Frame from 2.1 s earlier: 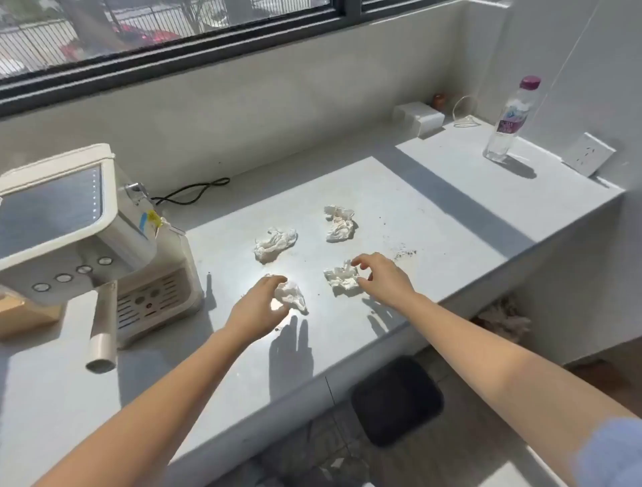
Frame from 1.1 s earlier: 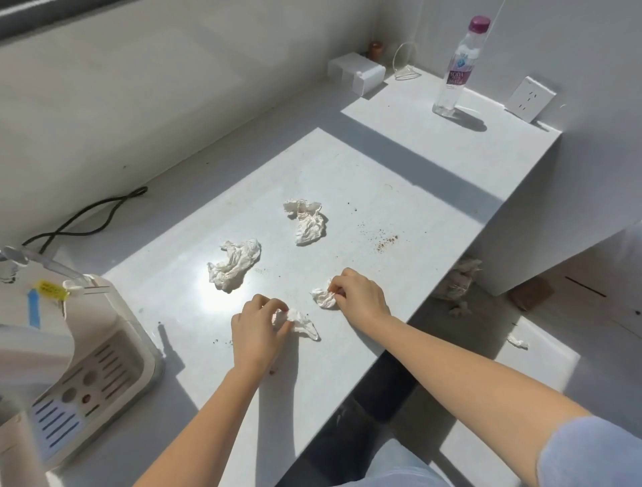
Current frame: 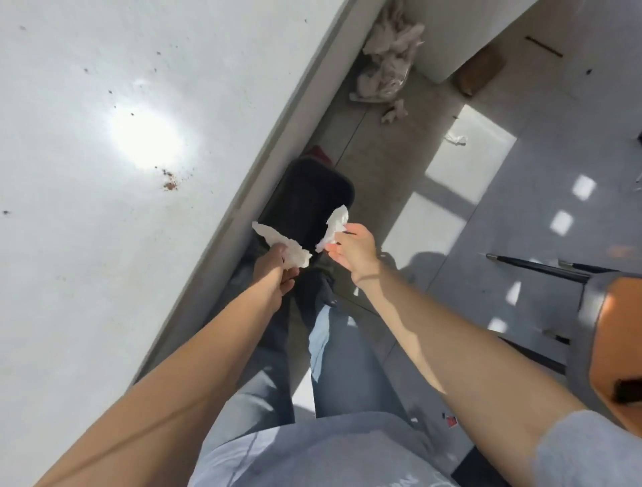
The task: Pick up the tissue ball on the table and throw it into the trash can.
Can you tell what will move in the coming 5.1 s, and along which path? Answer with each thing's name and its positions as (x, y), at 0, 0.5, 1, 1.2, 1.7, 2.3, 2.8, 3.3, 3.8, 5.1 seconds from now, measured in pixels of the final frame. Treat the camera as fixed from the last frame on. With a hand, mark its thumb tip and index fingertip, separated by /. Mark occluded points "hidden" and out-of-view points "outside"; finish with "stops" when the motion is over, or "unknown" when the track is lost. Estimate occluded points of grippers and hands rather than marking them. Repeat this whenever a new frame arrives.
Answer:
crumpled white tissue ball: (282, 244) (292, 212) (292, 212) hidden hidden hidden hidden hidden hidden hidden
crumpled white tissue ball: (333, 227) (306, 195) (306, 195) hidden hidden hidden hidden hidden hidden hidden
crumpled white tissue ball: outside outside outside outside outside outside outside outside (290, 220) (291, 216)
crumpled white tissue ball: outside outside outside outside outside outside outside outside (318, 143) (306, 197)
left hand: (281, 247)/(292, 254) (305, 222)/(305, 227) (375, 205)/(370, 190) (355, 173)/(330, 127) outside outside outside outside (289, 237)/(302, 239) (330, 221)/(322, 206)
right hand: (336, 236)/(338, 227) (343, 231)/(345, 219) (373, 190)/(360, 180) (358, 144)/(357, 111) outside outside outside (155, 17)/outside (341, 183)/(332, 163) (343, 223)/(337, 204)

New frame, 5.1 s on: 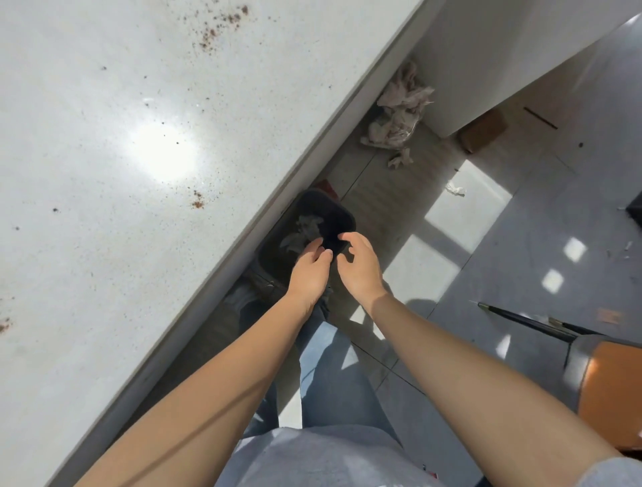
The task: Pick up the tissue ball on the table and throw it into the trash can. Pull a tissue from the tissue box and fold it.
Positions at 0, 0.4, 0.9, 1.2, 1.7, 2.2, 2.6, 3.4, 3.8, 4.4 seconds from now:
left hand: (329, 251)/(324, 237) (322, 225)/(338, 195) unknown
right hand: (341, 254)/(337, 236) (366, 148)/(350, 120) unknown

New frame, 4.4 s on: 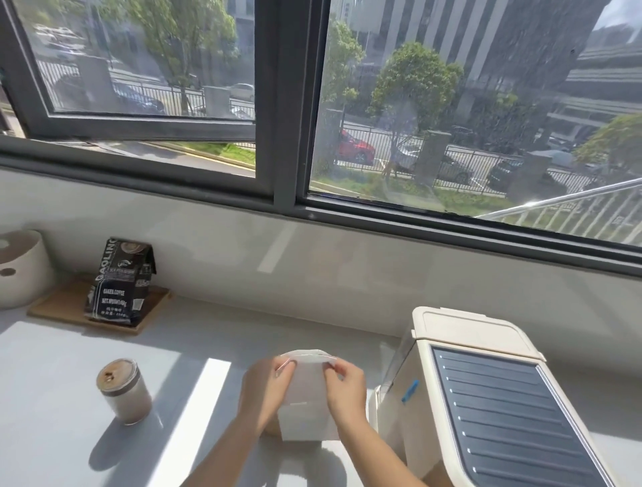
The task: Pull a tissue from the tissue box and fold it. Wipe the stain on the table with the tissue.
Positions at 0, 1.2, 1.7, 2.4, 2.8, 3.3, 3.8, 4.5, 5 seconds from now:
white tissue sheet: (306, 395) outside outside outside outside outside outside outside outside
left hand: (291, 360)/(299, 373) outside outside outside outside outside outside outside outside
right hand: (328, 370)/(312, 371) outside outside outside outside outside outside outside outside

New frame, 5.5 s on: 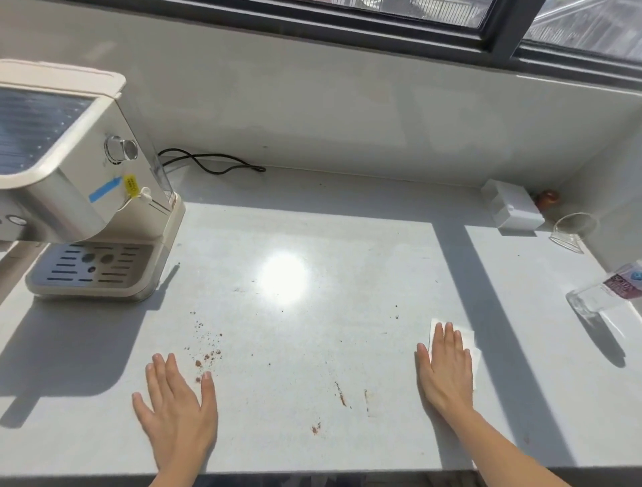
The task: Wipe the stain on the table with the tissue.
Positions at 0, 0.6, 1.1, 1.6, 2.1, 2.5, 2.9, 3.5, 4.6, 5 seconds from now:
white tissue sheet: (454, 351) (374, 341) (343, 401) (401, 336) (223, 293) (199, 386) (210, 390) (200, 372) (147, 390) (145, 391)
left hand: (204, 377)/(169, 360) (205, 375)/(172, 355) (192, 377)/(163, 363) (145, 389)/(132, 364) (143, 382)/(133, 360) (137, 381)/(132, 356) (134, 379)/(122, 353) (206, 379)/(220, 351) (177, 397)/(142, 370) (160, 416)/(150, 388)
right hand: (424, 347)/(441, 325) (355, 368)/(346, 331) (323, 426)/(321, 381) (372, 337)/(389, 312) (208, 323)/(205, 288) (198, 417)/(166, 409) (249, 371)/(211, 361) (419, 383)/(426, 362) stops

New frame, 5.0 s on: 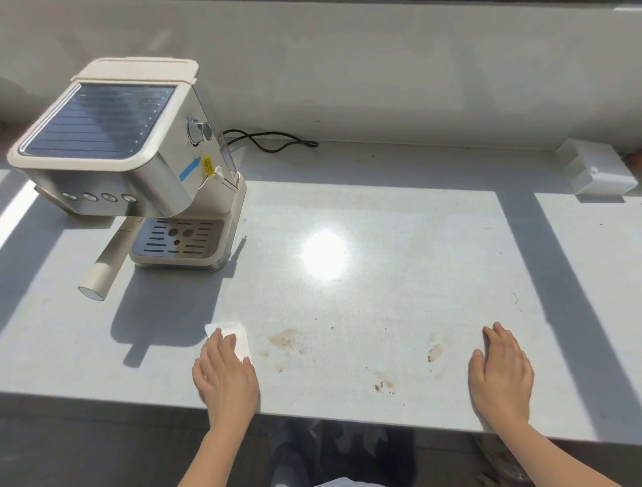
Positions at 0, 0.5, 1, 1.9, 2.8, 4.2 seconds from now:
white tissue sheet: (229, 345) (226, 348) (345, 338) (308, 334) (243, 300) (364, 382)
left hand: (242, 367)/(232, 343) (243, 356)/(220, 329) (353, 362)/(343, 325) (319, 357)/(311, 319) (259, 307)/(247, 284) (373, 408)/(367, 364)
right hand: (481, 356)/(488, 335) (482, 339)/(490, 315) (481, 340)/(488, 315) (482, 338)/(489, 314) (484, 336)/(488, 312) (498, 334)/(494, 315)

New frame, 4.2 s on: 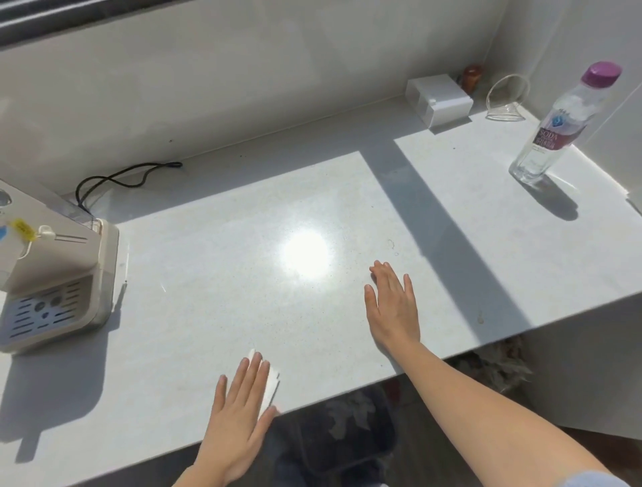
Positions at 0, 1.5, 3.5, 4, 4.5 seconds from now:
white tissue sheet: (260, 380) (255, 318) (420, 233) (396, 241) (380, 209)
left hand: (270, 402)/(262, 361) (269, 323)/(253, 289) (422, 243)/(431, 219) (395, 249)/(405, 225) (380, 218)/(386, 197)
right hand: (372, 285)/(373, 267) (371, 290)/(370, 278) (369, 293)/(375, 286) (365, 295)/(373, 287) (366, 292)/(369, 282)

